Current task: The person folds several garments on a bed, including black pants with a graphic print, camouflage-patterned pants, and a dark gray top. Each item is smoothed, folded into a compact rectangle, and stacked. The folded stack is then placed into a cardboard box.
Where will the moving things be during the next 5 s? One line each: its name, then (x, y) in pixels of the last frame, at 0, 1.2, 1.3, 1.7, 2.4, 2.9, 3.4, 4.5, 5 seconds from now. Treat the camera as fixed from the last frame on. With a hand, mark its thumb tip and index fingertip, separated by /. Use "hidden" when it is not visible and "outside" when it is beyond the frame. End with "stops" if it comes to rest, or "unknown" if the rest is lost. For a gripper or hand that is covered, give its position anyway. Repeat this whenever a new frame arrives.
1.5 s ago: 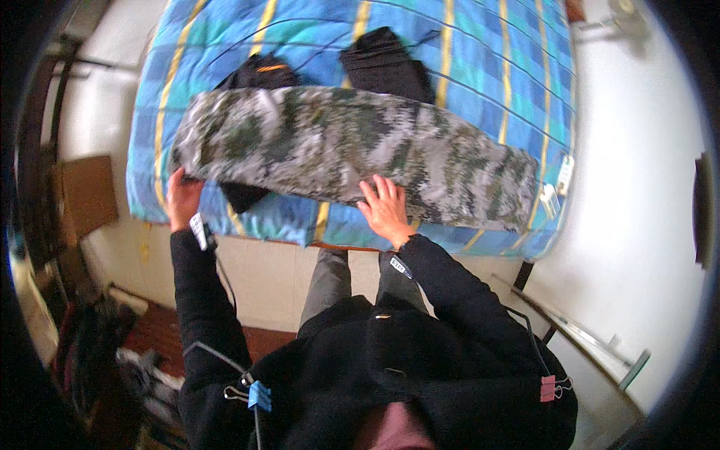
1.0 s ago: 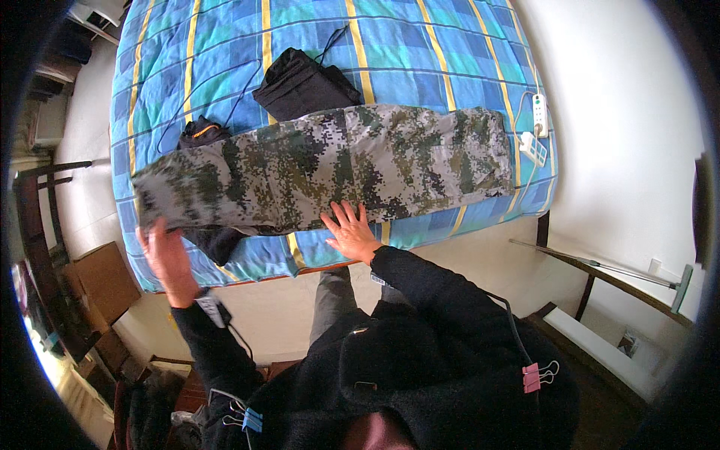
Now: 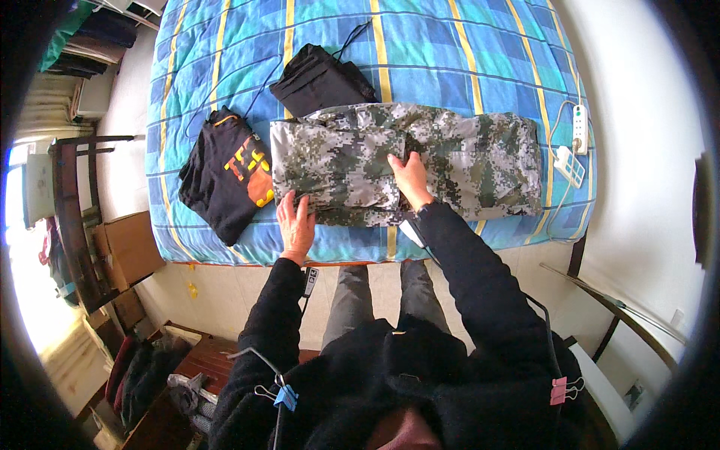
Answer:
camouflage pants: (399, 160) (412, 159) (413, 157) (411, 158) (467, 161) (459, 171) (461, 166) (453, 179) (457, 193)
left hand: (315, 215)/(310, 196) (301, 198)/(288, 186) (292, 187)/(275, 179) (294, 193)/(297, 182) (519, 202)/(511, 196) (426, 163)/(402, 145) (427, 163)/(417, 168) (418, 209)/(407, 198) (411, 217)/(410, 201)
right hand: (390, 157)/(406, 159) (397, 169)/(414, 158) (394, 174)/(410, 153) (373, 171)/(390, 150) (484, 191)/(481, 181) (516, 212)/(513, 208) (522, 195)/(527, 194) (506, 226)/(506, 214) (513, 235)/(510, 229)

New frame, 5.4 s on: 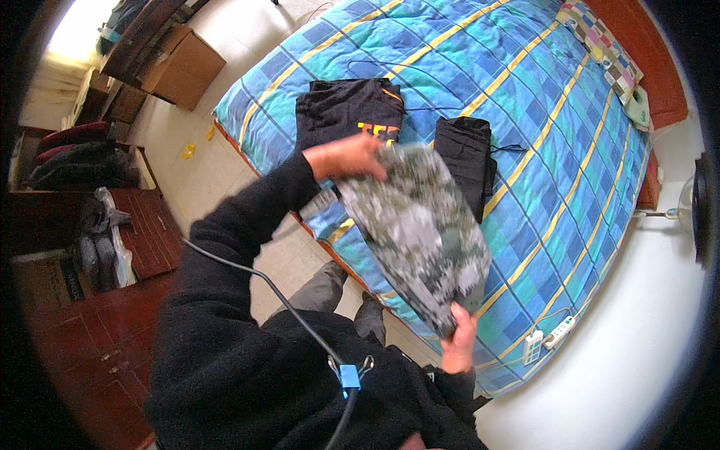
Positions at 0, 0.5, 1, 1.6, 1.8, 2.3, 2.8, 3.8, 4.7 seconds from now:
camouflage pants: (419, 231) (356, 132) (356, 131) (350, 124) (350, 125) (347, 120) stops
black garment with orange graphic print: (349, 110) (349, 110) (301, 150) (327, 189) (325, 188) (389, 158) hidden hidden hidden
black drawstring pants: (465, 160) (465, 160) (465, 160) (465, 160) (465, 160) (465, 160) (447, 160) (441, 164) (432, 170)
left hand: (385, 179)/(400, 166) (290, 106)/(280, 99) (321, 170)/(306, 173) (310, 161)/(311, 154) (299, 149)/(302, 141) (287, 160)/(275, 153) (409, 157)/(394, 146) (390, 146)/(394, 147) (388, 172)/(394, 151)
right hand: (451, 309)/(458, 289) (309, 232)/(308, 232) (401, 175)/(416, 179) (386, 174)/(392, 176) (387, 167)/(398, 173) (460, 199)/(473, 203) (396, 193)/(397, 193) (423, 180)/(427, 183) (471, 202)/(468, 199)

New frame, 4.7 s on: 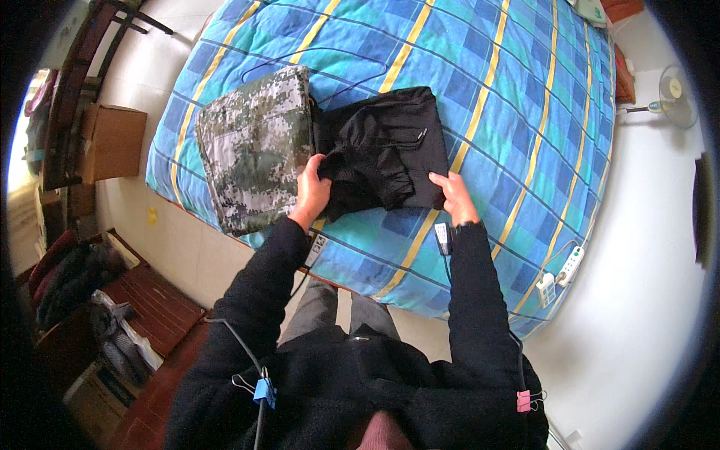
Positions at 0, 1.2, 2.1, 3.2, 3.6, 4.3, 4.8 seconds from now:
camouflage pants: (254, 148) (254, 148) (254, 148) (254, 148) (254, 148) (292, 90) (209, 142)
black drawstring pants: (377, 152) (395, 224) (363, 260) (286, 153) (279, 153) (270, 156) (195, 169)
left hand: (326, 180)/(324, 154) (378, 271)/(377, 266) (270, 273)/(283, 264) (249, 208)/(249, 196) (251, 173)/(236, 146) (262, 162)/(261, 138) (220, 146)/(224, 123)
right hand: (431, 175)/(427, 170) (440, 259)/(441, 252) (474, 279)/(448, 242) (328, 192)/(336, 184) (317, 174)/(332, 166) (311, 183)/(315, 168) (255, 148)/(248, 148)

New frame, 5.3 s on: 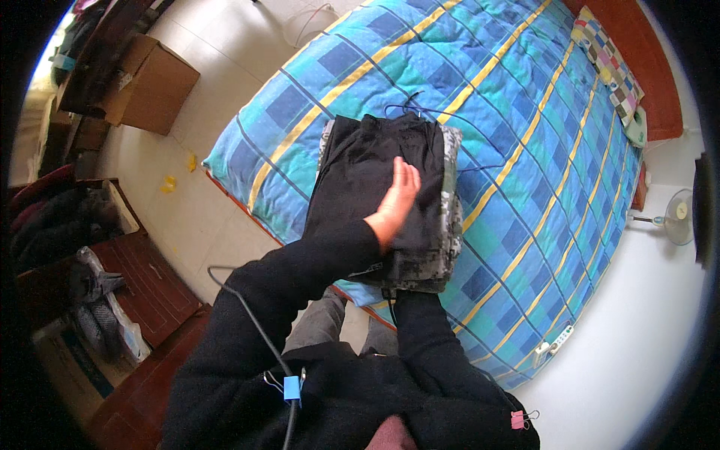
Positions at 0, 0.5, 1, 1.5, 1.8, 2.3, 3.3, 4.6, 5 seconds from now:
camouflage pants: (448, 219) (293, 146) (417, 337) (260, 337) (166, 320) (105, 277) (99, 397) hidden hidden
black garment with orange graphic print: hidden hidden hidden hidden hidden hidden (90, 380) (124, 363) (128, 358)
black drawstring pants: (377, 191) (393, 226) (334, 305) (183, 312) (121, 304) (104, 304) (120, 405) hidden hidden
left hand: (396, 192)/(409, 170) (440, 265)/(445, 237) (378, 334)/(347, 299) (183, 315)/(169, 302) (109, 313)/(89, 301) (82, 292)/(79, 295) (110, 396)/(109, 393) (139, 355)/(145, 364) (131, 363)/(139, 366)
right hand: (412, 240)/(397, 237) (395, 257)/(383, 256) (329, 284)/(325, 283) (188, 289)/(197, 289) (139, 289)/(149, 289) (113, 272)/(123, 272) (97, 390)/(94, 388) (111, 338)/(109, 346) (118, 319)/(118, 318)

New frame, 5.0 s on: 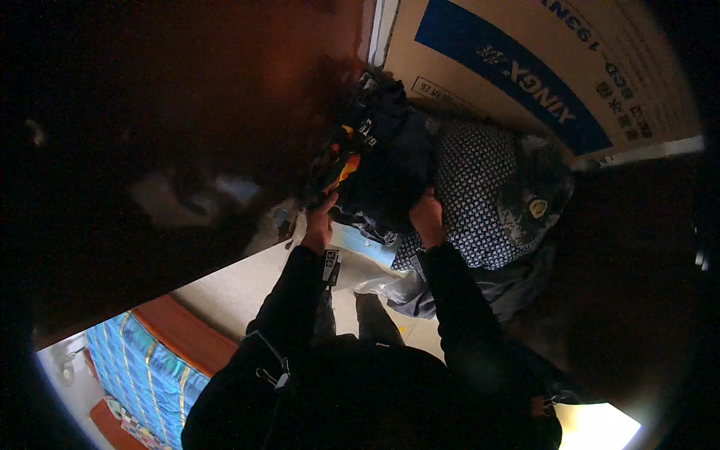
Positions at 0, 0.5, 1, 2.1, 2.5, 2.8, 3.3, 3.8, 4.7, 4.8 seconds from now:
dark gray top: (506, 287) (506, 287) (506, 287) (506, 287) (506, 287) (506, 287) (506, 287) (506, 287) (469, 287) (473, 287)
left hand: (335, 195)/(328, 183) (328, 194)/(312, 173) (358, 184)/(342, 158) (335, 171)/(339, 149) (330, 187)/(341, 170) (329, 182)/(331, 172) (325, 196)/(332, 175) (355, 135)/(352, 113) (372, 247)/(378, 228) (378, 256)/(382, 241)
right hand: (413, 208)/(417, 203) (399, 189)/(410, 173) (416, 153)/(422, 138) (382, 216)/(381, 192) (394, 212)/(392, 192) (392, 219)/(394, 203) (395, 231)/(393, 209) (364, 191)/(379, 160) (480, 278)/(498, 277) (484, 278)/(495, 272)

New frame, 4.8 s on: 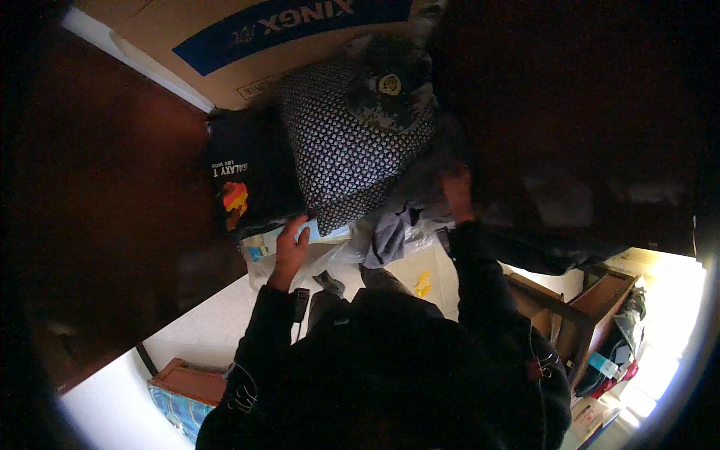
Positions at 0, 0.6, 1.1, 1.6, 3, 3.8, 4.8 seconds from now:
dark gray top: (419, 197) (433, 258) (251, 426) outside outside outside (275, 442)
left hand: (308, 232)/(303, 218) (396, 304)/(374, 254) (206, 448)/(192, 445) outside outside outside (260, 448)/(256, 444)
right hand: (435, 179)/(446, 166) (487, 214)/(461, 206) (271, 338)/(264, 332) (121, 398)/(113, 390) (202, 423)/(189, 418) outside/(218, 448) outside

